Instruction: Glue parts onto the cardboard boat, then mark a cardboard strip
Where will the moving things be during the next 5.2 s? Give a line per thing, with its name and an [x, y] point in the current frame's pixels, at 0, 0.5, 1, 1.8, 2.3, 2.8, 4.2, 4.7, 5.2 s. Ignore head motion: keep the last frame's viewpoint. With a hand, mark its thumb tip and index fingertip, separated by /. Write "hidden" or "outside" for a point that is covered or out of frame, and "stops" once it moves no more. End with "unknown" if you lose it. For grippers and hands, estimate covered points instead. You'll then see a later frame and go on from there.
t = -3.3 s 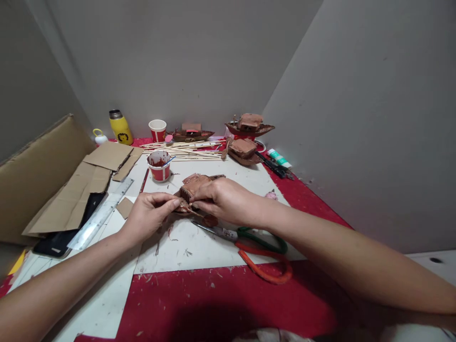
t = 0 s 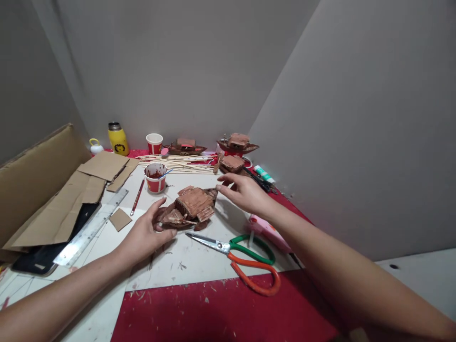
brown cardboard boat: [191, 207] [193, 203] [202, 188] [210, 197] [213, 206] [209, 206] [190, 219] stops
small oar with brown blade: [194, 224] [190, 218] [182, 206] [189, 216] [197, 228] [194, 230] [188, 242] stops
left hand: [177, 230]/[168, 198] [178, 218]/[166, 190] [174, 195]/[172, 180] [189, 202]/[181, 189] [192, 208]/[184, 201] [192, 213]/[180, 203] [178, 240]/[182, 225] [181, 238]/[185, 233] [183, 239]/[185, 239]
right hand: [218, 187]/[216, 183] [214, 188]/[214, 191] [233, 178]/[236, 179] [243, 190]/[237, 197] [204, 237]/[199, 231] [191, 235]/[189, 239] [204, 255]/[203, 263] [204, 253]/[200, 258] [204, 252]/[200, 256]

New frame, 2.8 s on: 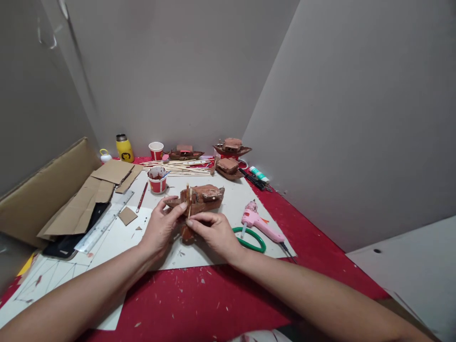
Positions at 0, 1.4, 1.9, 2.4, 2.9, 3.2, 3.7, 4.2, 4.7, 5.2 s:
brown cardboard boat: [201, 199] [186, 209] [187, 208] [188, 208] [188, 207] [189, 208] [187, 209] [185, 210] stops
pink hot glue gun: [260, 223] [260, 223] [260, 223] [260, 223] [260, 223] [258, 220] [269, 215] [238, 256] [215, 250] [214, 251]
small oar with brown blade: [189, 219] [185, 229] [186, 230] [186, 230] [190, 234] [191, 235] [190, 236] [188, 239] [184, 236] [184, 237]
left hand: [186, 203]/[178, 198] [175, 226]/[179, 215] [178, 225]/[182, 222] [180, 226]/[183, 227] [179, 224]/[181, 226] [181, 223]/[181, 226] [179, 222]/[180, 223] [177, 226]/[181, 225] stops
right hand: [187, 222]/[185, 227] [199, 241]/[199, 249] [199, 240]/[196, 245] [199, 239]/[197, 244] [206, 232]/[205, 230] [260, 218]/[263, 209] [273, 218]/[271, 217] [219, 266]/[221, 260] [205, 260]/[215, 260] [204, 260]/[215, 261]

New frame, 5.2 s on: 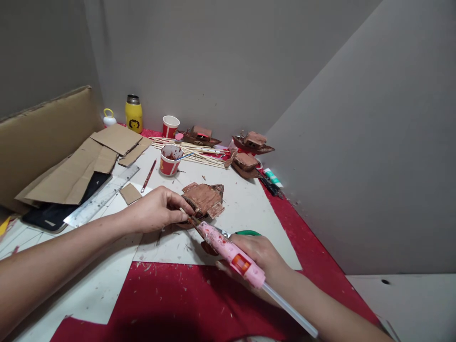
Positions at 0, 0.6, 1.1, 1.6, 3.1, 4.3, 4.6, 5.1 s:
pink hot glue gun: [231, 254] [232, 254] hidden hidden [271, 235] stops
small oar with brown blade: [199, 232] [199, 231] [204, 233] [204, 231] [202, 228] [194, 217] stops

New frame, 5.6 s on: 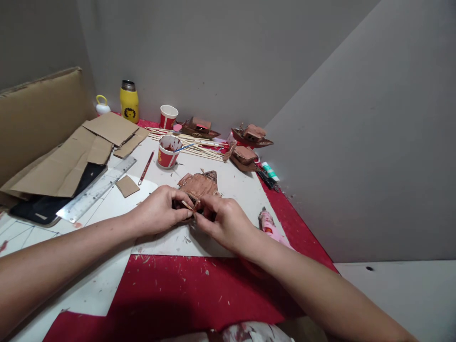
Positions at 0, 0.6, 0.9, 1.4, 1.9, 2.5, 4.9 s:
pink hot glue gun: [270, 227] [270, 227] [270, 227] [270, 227] [270, 227] [270, 227] [260, 269]
small oar with brown blade: [193, 211] [193, 211] [194, 212] [200, 220] [201, 218] [203, 220] [203, 223]
right hand: [198, 215]/[195, 216] [198, 215]/[194, 213] [199, 218]/[196, 216] [205, 213]/[200, 211] [200, 203]/[203, 215] [201, 205]/[212, 220] [245, 289]/[252, 272]

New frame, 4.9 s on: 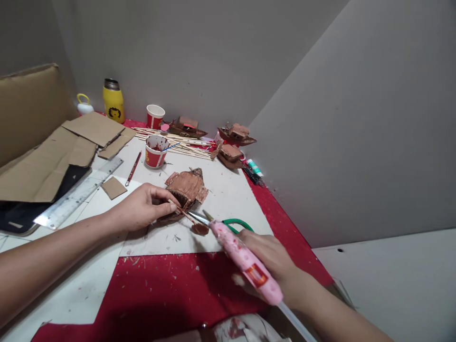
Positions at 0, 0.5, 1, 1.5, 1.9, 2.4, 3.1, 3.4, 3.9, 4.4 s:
pink hot glue gun: [245, 260] [219, 243] [217, 243] [221, 244] [249, 236] [263, 226] [263, 220] stops
small oar with brown blade: [192, 220] [186, 216] [184, 216] [185, 217] [191, 219] [193, 217] [186, 212] [185, 211] [179, 208] [179, 208]
right hand: [231, 280]/[238, 263] [209, 261]/[218, 252] [207, 259]/[218, 253] [209, 258]/[219, 253] [232, 246]/[240, 246] [263, 232]/[267, 229] [192, 210]/[182, 206] [190, 205]/[182, 207] [183, 211]/[182, 211] [183, 211]/[181, 212]

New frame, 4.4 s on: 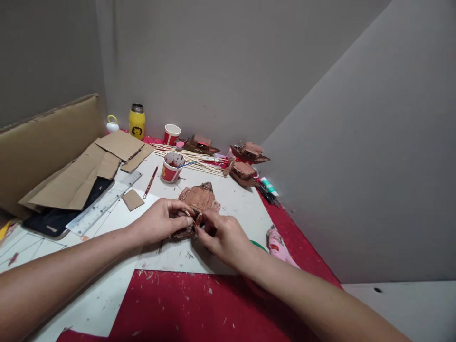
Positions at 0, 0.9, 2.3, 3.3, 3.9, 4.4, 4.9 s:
brown cardboard boat: [197, 202] [197, 201] [208, 203] [206, 201] [203, 201] [199, 201] [200, 201]
small oar with brown blade: [195, 223] [195, 223] [215, 240] [213, 232] [202, 223] [197, 219] [196, 219]
left hand: [195, 223]/[196, 222] [192, 216]/[193, 215] [204, 212]/[192, 220] [202, 213]/[197, 211] [197, 212]/[196, 210] [195, 213]/[195, 211] [198, 217]/[196, 211]
right hand: [199, 227]/[196, 228] [199, 228]/[195, 224] [243, 232]/[235, 237] [228, 228]/[222, 233] [208, 229]/[203, 221] [199, 224]/[199, 228] [199, 225]/[200, 230]

